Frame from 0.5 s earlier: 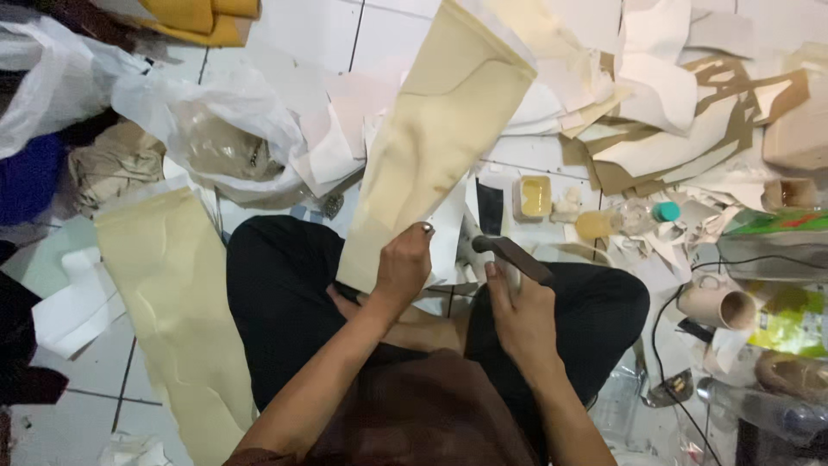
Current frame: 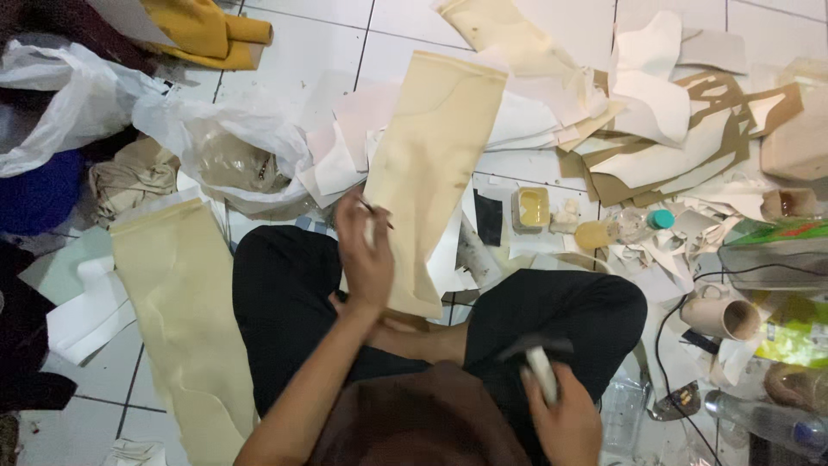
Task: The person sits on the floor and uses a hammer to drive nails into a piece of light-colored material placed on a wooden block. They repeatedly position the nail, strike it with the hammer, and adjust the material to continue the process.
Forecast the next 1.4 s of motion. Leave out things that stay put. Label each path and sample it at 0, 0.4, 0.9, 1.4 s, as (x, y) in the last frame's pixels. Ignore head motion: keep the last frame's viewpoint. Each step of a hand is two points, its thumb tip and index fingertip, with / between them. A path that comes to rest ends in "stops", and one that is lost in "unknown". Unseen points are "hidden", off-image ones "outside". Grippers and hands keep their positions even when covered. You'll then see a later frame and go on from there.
long cream material piece: (424, 179) (424, 179) (359, 273) (373, 350)
hammer with pale handle: (538, 362) (536, 396) hidden hidden
thin metal nail punch: (375, 214) (390, 165) (373, 225) (355, 289)
left hand: (387, 222)/(393, 217) (392, 175)/(390, 183) (324, 243)/(338, 235) (367, 305)/(360, 303)
right hand: (525, 376)/(541, 375) (518, 409)/(544, 417) (490, 295)/(473, 273) (397, 282)/(381, 267)

